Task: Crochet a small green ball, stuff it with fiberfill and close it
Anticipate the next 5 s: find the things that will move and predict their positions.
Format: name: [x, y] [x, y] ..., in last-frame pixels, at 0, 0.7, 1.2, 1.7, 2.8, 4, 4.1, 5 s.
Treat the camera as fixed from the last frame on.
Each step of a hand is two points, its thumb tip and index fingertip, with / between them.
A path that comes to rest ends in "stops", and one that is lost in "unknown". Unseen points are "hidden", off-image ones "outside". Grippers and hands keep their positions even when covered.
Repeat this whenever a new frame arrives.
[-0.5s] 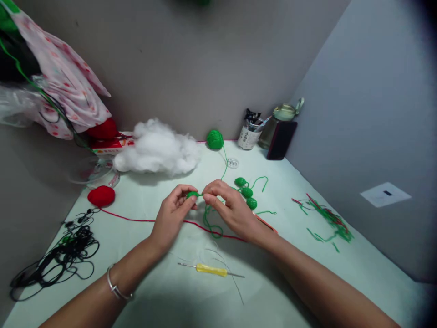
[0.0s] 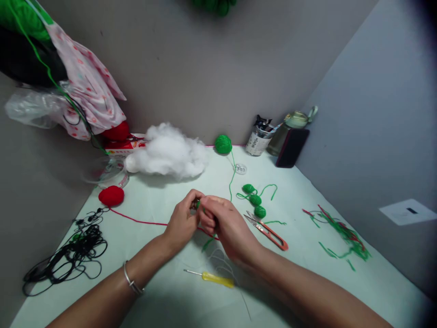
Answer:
small green crochet ball: [197, 204] [210, 212] [210, 212] [210, 212] [205, 190] [215, 199] [216, 201] [223, 200]
small tuft of white fiberfill: hidden [201, 157] [203, 161] [208, 184] [188, 192] [199, 207] [201, 209] [203, 191]
left hand: [204, 211]/[206, 207] [201, 184]/[205, 169] [192, 165]/[199, 161] [214, 171]/[219, 166] [206, 190]/[202, 190] [217, 198]/[213, 198] [219, 200]/[214, 200] [213, 195]/[209, 186]
right hand: [198, 200]/[209, 217] [201, 158]/[204, 156] [201, 162]/[210, 162] [210, 181]/[204, 178] [222, 202]/[227, 213] [226, 200]/[231, 201] [219, 206]/[229, 217] [225, 196]/[235, 210]

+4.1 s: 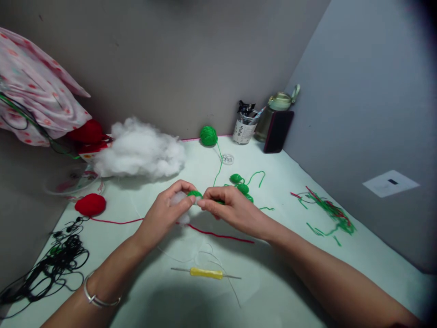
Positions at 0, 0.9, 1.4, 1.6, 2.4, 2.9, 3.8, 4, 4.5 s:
small green crochet ball: [195, 196] [203, 194] [196, 189] [195, 195] [196, 198] [196, 199] [199, 186] [195, 188] [195, 194]
small tuft of white fiberfill: [180, 206] [179, 187] [187, 197] [187, 202] [197, 197] [182, 190] [192, 195] [190, 197] [188, 199]
left hand: [197, 194]/[195, 195] [189, 190]/[186, 181] [197, 194]/[195, 184] [196, 198]/[196, 191] [204, 198]/[204, 195] [184, 190]/[186, 182] [200, 193]/[188, 185] [199, 193]/[195, 183] [199, 196]/[190, 188]
right hand: [196, 201]/[209, 210] [204, 189]/[216, 203] [203, 199]/[204, 208] [201, 203]/[201, 212] [208, 200]/[213, 206] [197, 200]/[207, 208] [204, 192]/[204, 201] [202, 199]/[201, 206] [198, 206]/[204, 212]

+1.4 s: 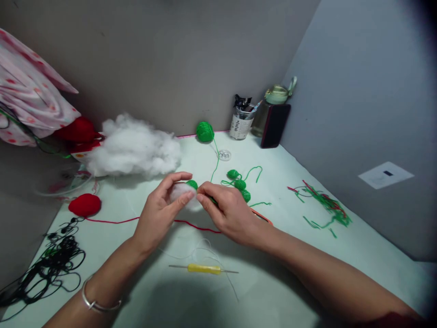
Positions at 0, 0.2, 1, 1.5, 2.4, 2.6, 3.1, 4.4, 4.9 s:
small green crochet ball: [192, 186] [191, 193] [192, 195] [192, 197] [195, 183] [190, 185] [191, 191] [193, 189] [188, 194]
small tuft of white fiberfill: [183, 194] [183, 199] [193, 194] [177, 187] [188, 192] [186, 194] [184, 196] [193, 201] [189, 210]
left hand: [193, 191]/[191, 181] [192, 195]/[192, 188] [200, 195]/[200, 192] [179, 187]/[181, 180] [195, 190]/[184, 182] [194, 190]/[190, 180] [195, 193]/[186, 186] [193, 192]/[191, 186] [194, 193]/[191, 189]
right hand: [199, 195]/[200, 205] [197, 200]/[197, 209] [205, 197]/[210, 203] [193, 198]/[204, 205] [200, 189]/[200, 198] [198, 196]/[197, 203] [194, 203]/[200, 209] [195, 194]/[203, 204] [195, 205]/[197, 213]

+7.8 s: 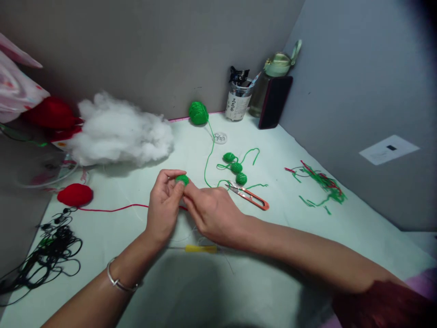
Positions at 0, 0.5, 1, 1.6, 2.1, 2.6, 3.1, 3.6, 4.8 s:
small green crochet ball: [182, 180] [190, 175] [184, 182] [181, 176] [188, 176] [184, 183] [190, 176] hidden [183, 175]
small tuft of white fiberfill: [186, 188] [188, 188] [182, 198] [186, 187] [190, 190] [180, 198] [189, 183] [184, 184] [186, 184]
right hand: [188, 198]/[184, 198] [192, 181]/[205, 191] [188, 200]/[183, 197] [188, 178]/[195, 181] [192, 179]/[200, 187] [186, 195]/[187, 198] [194, 178]/[198, 188] [189, 188]/[196, 193] [182, 176]/[196, 191]

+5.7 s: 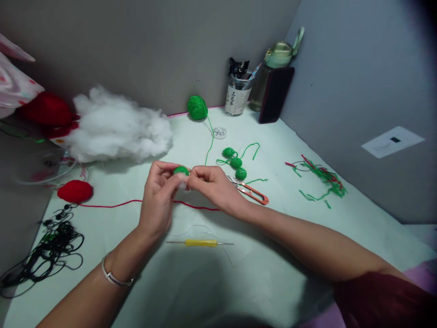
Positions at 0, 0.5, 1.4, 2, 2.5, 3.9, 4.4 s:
small green crochet ball: [182, 172] [186, 169] [58, 135] [181, 175] [190, 179] [192, 183] [189, 194]
yellow-handled crochet hook: [201, 242] [201, 242] [201, 242] [205, 221] [219, 206] [200, 193] [193, 205]
small tuft of white fiberfill: [182, 182] [186, 178] [58, 142] [181, 179] [190, 186] [191, 190] hidden
left hand: [184, 171]/[176, 169] [192, 173]/[185, 163] [95, 138]/[68, 127] [184, 173]/[186, 168] [195, 183]/[194, 174] [195, 186]/[196, 179] [186, 196]/[194, 184]
right hand: [181, 178]/[194, 191] [187, 174]/[201, 185] [197, 198]/[196, 203] [195, 216]/[204, 228] [197, 188]/[194, 200] [199, 196]/[202, 207] [195, 211]/[200, 223]

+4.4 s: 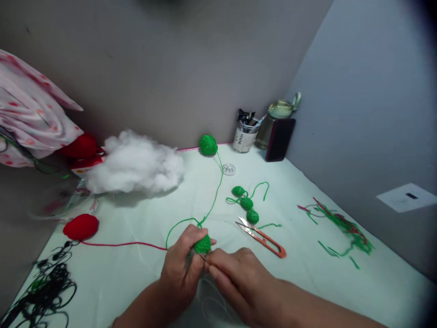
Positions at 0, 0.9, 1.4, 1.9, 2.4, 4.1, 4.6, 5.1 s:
small green crochet ball: [202, 244] [200, 234] [182, 239] [167, 226] [179, 234] [179, 239] [173, 232] [165, 224]
yellow-handled crochet hook: [205, 260] [240, 263] [223, 306] stops
left hand: [198, 246]/[208, 234] [197, 236]/[208, 232] [178, 234]/[192, 229] [164, 220]/[174, 222] [170, 235]/[183, 230] [177, 238]/[185, 227] unknown
right hand: [209, 270]/[214, 286] [206, 251]/[207, 269] [204, 261]/[196, 222] [184, 270]/[202, 291] [181, 240]/[190, 249] [231, 163]/[231, 146] unknown

